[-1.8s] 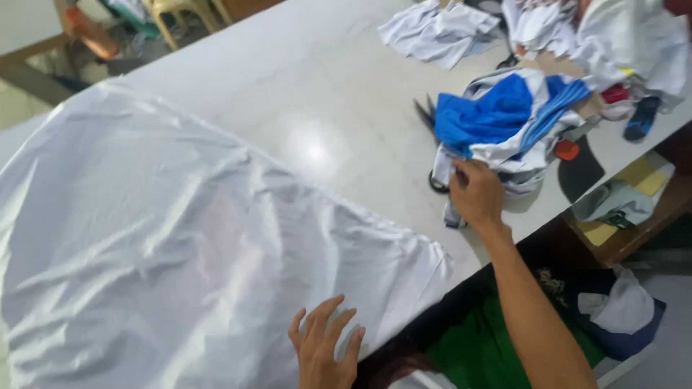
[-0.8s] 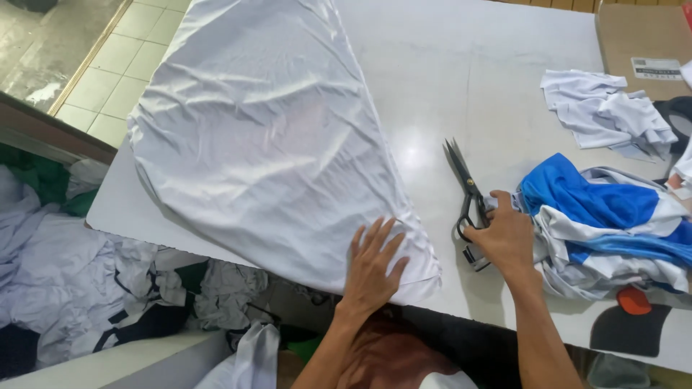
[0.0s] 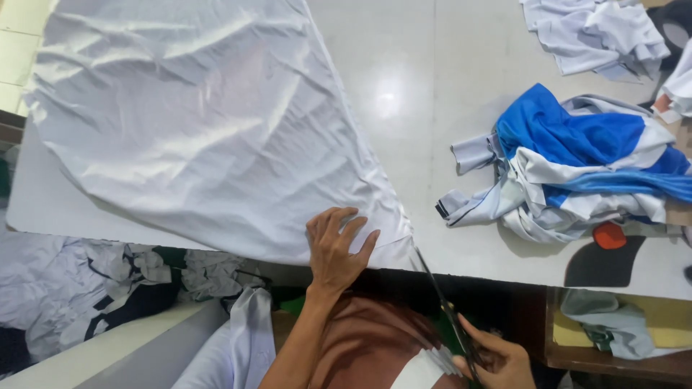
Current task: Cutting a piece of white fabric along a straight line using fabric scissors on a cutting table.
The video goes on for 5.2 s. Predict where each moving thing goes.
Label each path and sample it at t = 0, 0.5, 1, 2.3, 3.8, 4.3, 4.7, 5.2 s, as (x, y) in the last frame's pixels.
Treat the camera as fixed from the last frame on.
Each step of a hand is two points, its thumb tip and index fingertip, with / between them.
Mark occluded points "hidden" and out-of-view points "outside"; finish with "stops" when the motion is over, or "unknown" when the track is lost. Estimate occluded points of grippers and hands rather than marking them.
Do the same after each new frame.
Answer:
white fabric piece: (205, 119) (205, 119) (232, 130) (245, 139) (227, 110) (221, 105) (211, 100) (202, 91)
black fabric scissors: (447, 308) (471, 305) (444, 286) (436, 289) (410, 233) (403, 221) (396, 207) (390, 193)
left hand: (376, 229)/(365, 223) (392, 240)/(373, 221) (399, 240)/(396, 242) (396, 236)/(398, 238) (399, 236)/(399, 235) (393, 234)/(394, 240) (389, 233)/(386, 244) (394, 234)/(388, 243)
right hand: (455, 356)/(463, 315) (475, 353)/(483, 311) (454, 327)/(452, 285) (439, 328)/(446, 284) (405, 268)/(415, 232) (397, 253)/(404, 217) (387, 234)/(398, 203) (381, 221)/(389, 190)

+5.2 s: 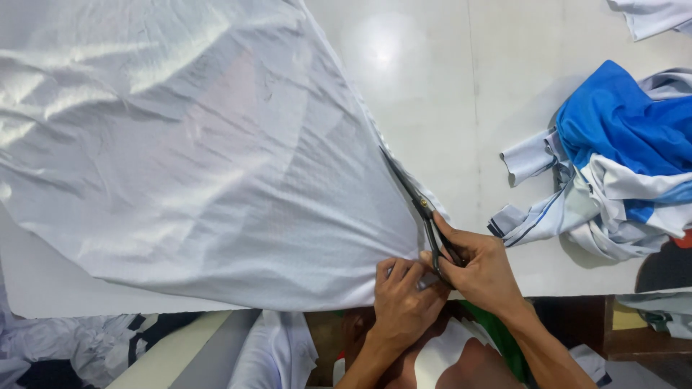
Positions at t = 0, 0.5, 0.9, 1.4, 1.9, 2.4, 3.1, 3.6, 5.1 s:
white fabric piece: (195, 157) (175, 141) (178, 125) (179, 107) (175, 95) (167, 92) (166, 85) (161, 80) (159, 76)
black fabric scissors: (424, 207) (433, 212) (435, 215) (415, 195) (407, 182) (399, 170) (389, 155) (378, 141) (371, 104)
left hand: (446, 275)/(442, 286) (370, 189)/(362, 168) (372, 149)/(353, 103) (371, 147)/(344, 102) (372, 143)/(343, 100) (372, 141)/(343, 98) (367, 134)/(337, 96) (365, 134)/(341, 98) (324, 55)/(290, 11)
right hand: (427, 256)/(430, 216) (437, 256)/(437, 215) (450, 258)/(440, 222) (421, 243)/(425, 201) (408, 227)/(415, 187) (399, 214)/(406, 180) (391, 203)/(397, 161) (379, 186)/(391, 148) (382, 153)/(385, 116)

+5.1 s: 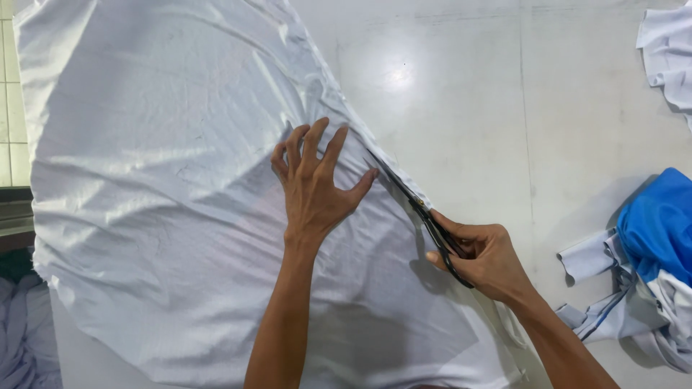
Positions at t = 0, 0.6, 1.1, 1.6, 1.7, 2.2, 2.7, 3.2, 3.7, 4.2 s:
white fabric piece: (216, 200) (208, 190) (203, 187) (200, 180) (198, 179) (200, 175) (199, 175) (197, 175) (202, 176) (204, 174)
black fabric scissors: (418, 207) (403, 191) (391, 174) (382, 162) (377, 155) (366, 139) (357, 123) (345, 101) (338, 90) (327, 76)
left hand: (376, 170)/(344, 133) (373, 172)/(341, 131) (373, 173)/(340, 132) (373, 172)/(340, 133) (374, 172)/(340, 133) (369, 171)/(339, 131) (359, 165)/(342, 132) (364, 170)/(340, 133) (367, 172)/(341, 139) (368, 174)/(341, 139)
right hand: (432, 260)/(433, 219) (410, 242)/(413, 200) (395, 224)/(400, 184) (384, 210)/(390, 168) (383, 204)/(386, 163) (370, 183)/(373, 144) (369, 168)/(364, 133) (354, 147)/(354, 112) (343, 131)/(346, 103) (331, 115)/(332, 82)

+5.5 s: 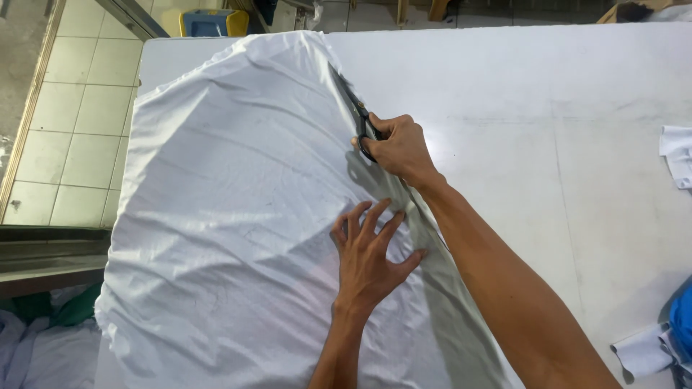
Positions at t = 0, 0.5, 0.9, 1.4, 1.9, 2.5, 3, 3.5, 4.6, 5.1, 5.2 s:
white fabric piece: (270, 232) (270, 233) (274, 229) (273, 232) (272, 237) (270, 236) (269, 241) (270, 238) (278, 237) (305, 254) (305, 254)
black fabric scissors: (361, 111) (352, 100) (348, 86) (343, 79) (342, 75) (354, 94) (344, 86) (337, 72) (373, 61) (576, 315) (604, 334)
thin white fabric strip: hidden hidden hidden (424, 222) (424, 222) (424, 222) (424, 222) (424, 222) (424, 222) (462, 223) (492, 260)
left hand: (422, 252)/(401, 217) (421, 252)/(400, 216) (421, 252)/(401, 215) (421, 252)/(403, 216) (418, 248)/(402, 223) (409, 247)/(403, 250) (405, 250)/(400, 252) (404, 247)/(402, 255) (407, 250)/(399, 249) (457, 252)/(477, 239) (521, 322)/(539, 314)
right hand: (364, 145)/(363, 121) (353, 124)/(355, 107) (347, 107)/(351, 93) (341, 93)/(347, 92) (341, 101)/(340, 96) (362, 107)/(365, 108) (343, 101)/(346, 102) (337, 92)/(338, 81) (369, 89)/(377, 72) (578, 355)/(591, 313) (588, 363)/(615, 336)

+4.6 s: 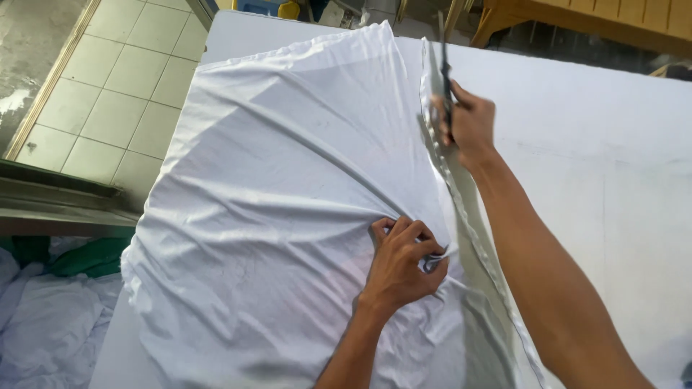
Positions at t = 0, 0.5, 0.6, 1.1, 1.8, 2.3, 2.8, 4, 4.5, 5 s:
white fabric piece: (303, 227) (326, 249) (326, 249) (326, 249) (383, 218) (410, 193) (407, 196) (374, 234) (372, 223) (344, 225)
black fabric scissors: (446, 73) (601, 353) (626, 378) (622, 343) (634, 359) stops
thin white fabric strip: (470, 232) (503, 245) (529, 286) outside hidden hidden hidden hidden hidden hidden
left hand: (445, 261)/(438, 257) (491, 272)/(514, 263) (547, 353)/(567, 348) outside (365, 124)/(319, 88) (178, 135)/(146, 143) (51, 90)/(28, 78) (79, 169)/(83, 157) unknown
right hand: (433, 100)/(442, 84) outside/(613, 358) outside/(633, 386) (613, 383)/(635, 354) (493, 282)/(512, 245) (396, 351)/(400, 340) outside outside outside outside

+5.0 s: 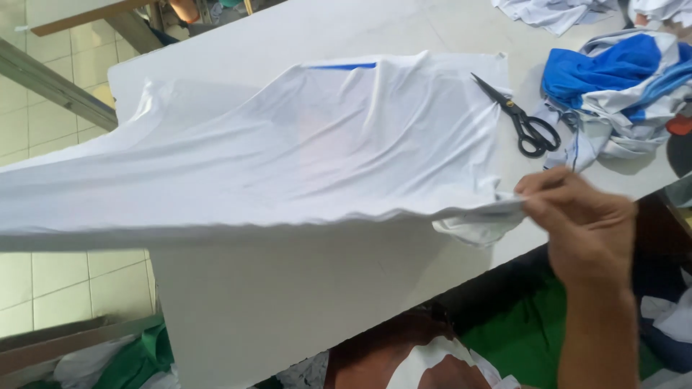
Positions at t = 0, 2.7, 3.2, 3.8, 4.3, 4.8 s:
white fabric piece: (292, 157) (265, 277) (315, 230) (323, 205) (319, 211) (319, 211)
black fabric scissors: (514, 109) (514, 109) (514, 109) (514, 109) (524, 100) (553, 86)
left hand: (22, 245)/(8, 247) (9, 110)/(22, 115) (185, 64)/(169, 70) (220, 65)/(194, 54) (309, 203)/(279, 187) (567, 177)/(570, 169)

